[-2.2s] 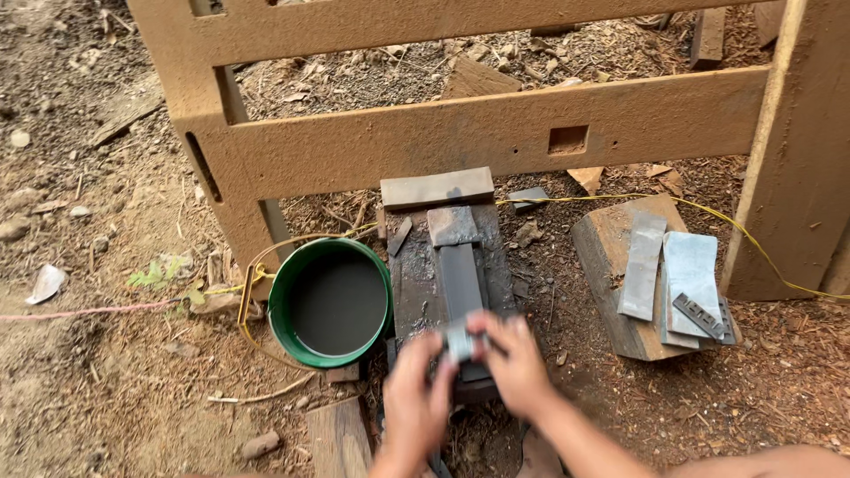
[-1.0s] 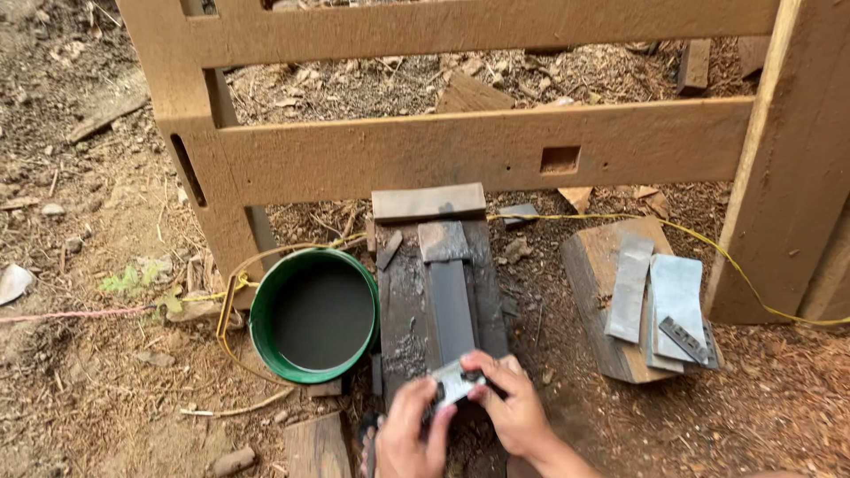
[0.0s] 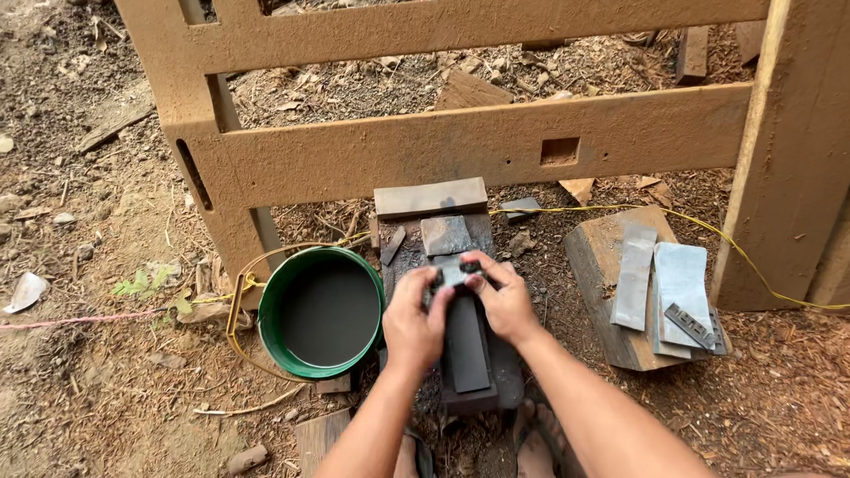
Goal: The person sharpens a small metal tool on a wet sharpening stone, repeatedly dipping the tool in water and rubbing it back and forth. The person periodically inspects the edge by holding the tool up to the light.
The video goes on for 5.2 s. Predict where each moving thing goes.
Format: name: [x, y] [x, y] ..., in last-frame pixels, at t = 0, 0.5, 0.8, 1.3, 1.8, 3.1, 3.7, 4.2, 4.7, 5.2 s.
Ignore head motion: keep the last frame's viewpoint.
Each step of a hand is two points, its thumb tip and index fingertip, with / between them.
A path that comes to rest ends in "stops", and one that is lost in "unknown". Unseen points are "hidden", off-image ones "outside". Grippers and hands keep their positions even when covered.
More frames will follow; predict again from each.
metal blade sharpening jig with wing nuts: [453, 274] [456, 343] [447, 280] [458, 353] [458, 343] [445, 275] [462, 370] [458, 311] [452, 280] [456, 323]
left hand: [447, 311]/[434, 294] [450, 356]/[434, 336] [440, 311]/[425, 294] [451, 364]/[439, 343] [450, 353]/[438, 329] [438, 321]/[427, 302] [456, 371]/[444, 349] [448, 337]/[437, 316] [442, 314]/[431, 292] [447, 339]/[436, 316]
right hand: [473, 297]/[466, 278] [473, 340]/[466, 318] [468, 298]/[462, 280] [472, 346]/[467, 326] [470, 341]/[465, 318] [468, 301]/[461, 283] [472, 350]/[471, 326] [472, 319]/[471, 301] [469, 313]/[469, 294] [469, 330]/[470, 307]

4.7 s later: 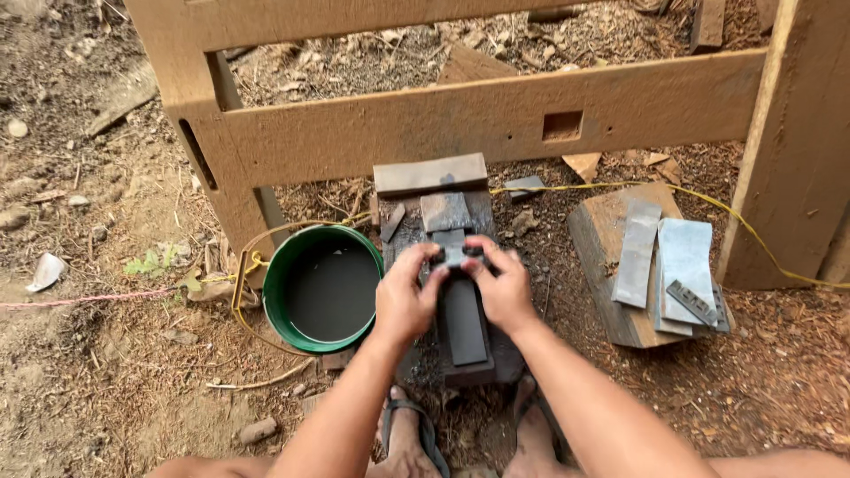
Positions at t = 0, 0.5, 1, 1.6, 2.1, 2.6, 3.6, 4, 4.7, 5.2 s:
metal blade sharpening jig with wing nuts: [454, 256] [458, 299] [465, 344] [455, 259] [457, 259] [468, 329] [458, 271] [454, 250] [459, 304] [448, 253]
left hand: [443, 289]/[433, 268] [448, 314]/[438, 291] [453, 345]/[443, 321] [442, 283]/[435, 262] [448, 290]/[438, 270] [456, 327]/[449, 302] [446, 306]/[438, 284] [444, 293]/[436, 271] [448, 311]/[440, 291] [438, 295]/[430, 278]
right hand: [472, 289]/[472, 271] [471, 306]/[473, 284] [472, 327]/[473, 305] [474, 279]/[473, 261] [472, 280]/[473, 262] [478, 328]/[481, 302] [475, 289]/[474, 270] [474, 274]/[477, 254] [475, 310]/[474, 289] [466, 275]/[468, 256]

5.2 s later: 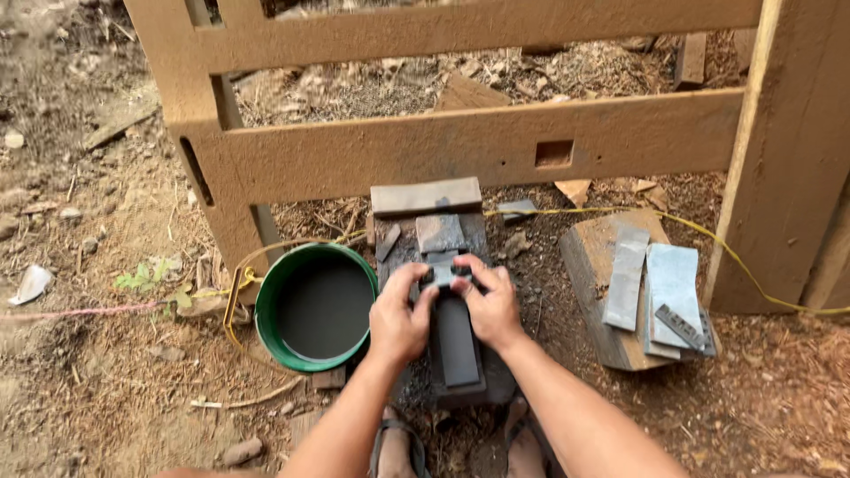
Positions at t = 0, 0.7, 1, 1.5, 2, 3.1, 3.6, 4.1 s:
metal blade sharpening jig with wing nuts: [444, 275] [448, 319] [452, 371] [446, 301] [454, 383] [435, 418] [315, 272] [327, 308]
left hand: [433, 317]/[426, 300] [437, 333]/[429, 317] [441, 360]/[430, 340] [436, 319]/[427, 301] [443, 409]/[430, 384] [427, 426]/[428, 398] [334, 294]/[321, 284] [327, 304]/[314, 294]
right hand: [461, 297]/[464, 278] [468, 323]/[459, 302] [465, 352]/[460, 327] [465, 310]/[460, 289] [472, 405]/[480, 376] [505, 460]/[514, 426] [484, 442]/[476, 420] [484, 437]/[470, 424]

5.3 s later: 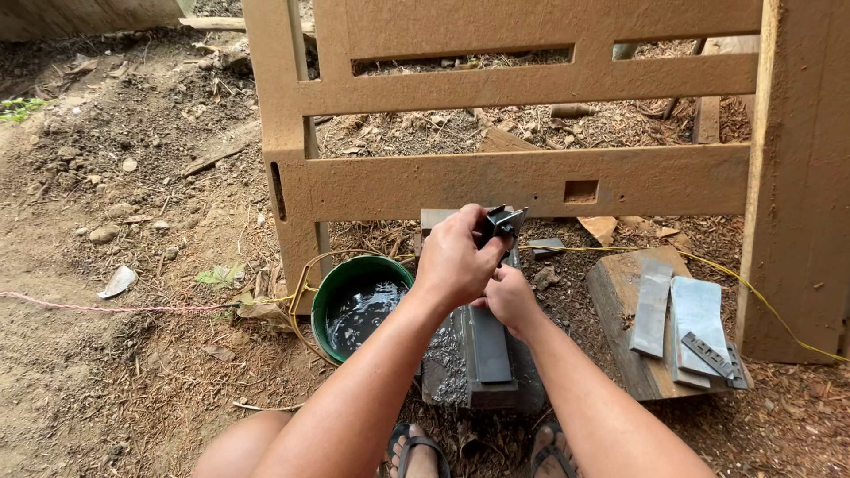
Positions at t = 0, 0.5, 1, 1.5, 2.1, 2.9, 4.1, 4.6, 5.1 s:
metal blade sharpening jig with wing nuts: [498, 226] [491, 239] [451, 274] [454, 279] [466, 272] [469, 274] [375, 253] [359, 254] [367, 257]
left hand: [506, 240]/[490, 228] [493, 253]/[479, 235] [450, 275]/[440, 247] [434, 284]/[439, 257] [444, 278]/[453, 253] [447, 276]/[454, 251] [346, 257]/[356, 225] [334, 265]/[341, 228] [336, 262]/[345, 229]
right hand: [472, 273]/[466, 276] [501, 342]/[490, 332] [534, 365]/[517, 328] [535, 422]/[522, 380] [543, 437]/[523, 391] [542, 440]/[521, 395] [544, 419]/[521, 392] [540, 417]/[514, 392] [534, 419]/[510, 391]

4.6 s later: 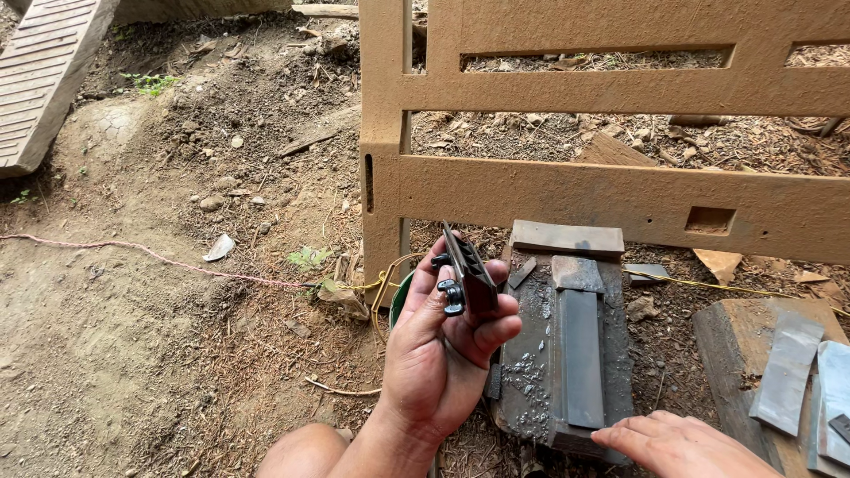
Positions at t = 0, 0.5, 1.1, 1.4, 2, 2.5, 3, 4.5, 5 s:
metal blade sharpening jig with wing nuts: [466, 271] [475, 275] [481, 274] [483, 273] [481, 275] [483, 275] [482, 276] [487, 279] [489, 281]
left hand: [441, 281]/[449, 239] [444, 278]/[453, 240] [450, 276]/[457, 242] [451, 278]/[458, 243] [451, 278]/[459, 243] [456, 283]/[461, 246] [451, 285]/[460, 248] [458, 285]/[466, 250] [460, 287]/[467, 250]
right hand: [633, 470]/[600, 432] [625, 471]/[597, 430] outside/[598, 435] outside/[599, 435] outside/[598, 437] outside/[600, 439] stops

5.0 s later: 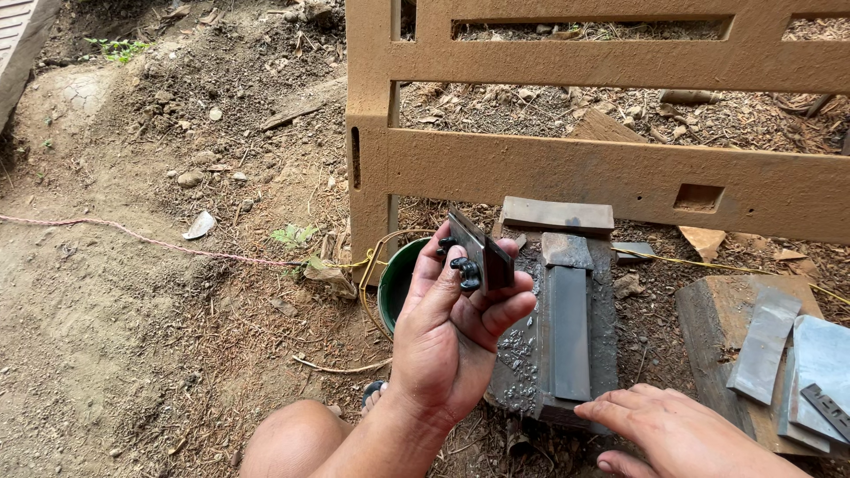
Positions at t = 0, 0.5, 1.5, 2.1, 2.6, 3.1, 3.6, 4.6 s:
metal blade sharpening jig with wing nuts: [478, 252] [487, 263] [555, 359] [549, 366] [553, 370] [554, 376] [562, 378] [557, 385]
left hand: [448, 258]/[456, 221] [457, 266]/[458, 226] [546, 395]/[560, 284] [551, 405]/[561, 285] [557, 433]/[563, 293] [567, 444]/[575, 306] [564, 429]/[580, 313] [562, 397]/[575, 325]
right hand: [605, 461]/[581, 413] [604, 464]/[581, 414] [611, 471]/[582, 413] [605, 471]/[572, 409] [604, 474]/[578, 409] outside/[597, 435] [604, 477]/[593, 435] outside/[590, 436]

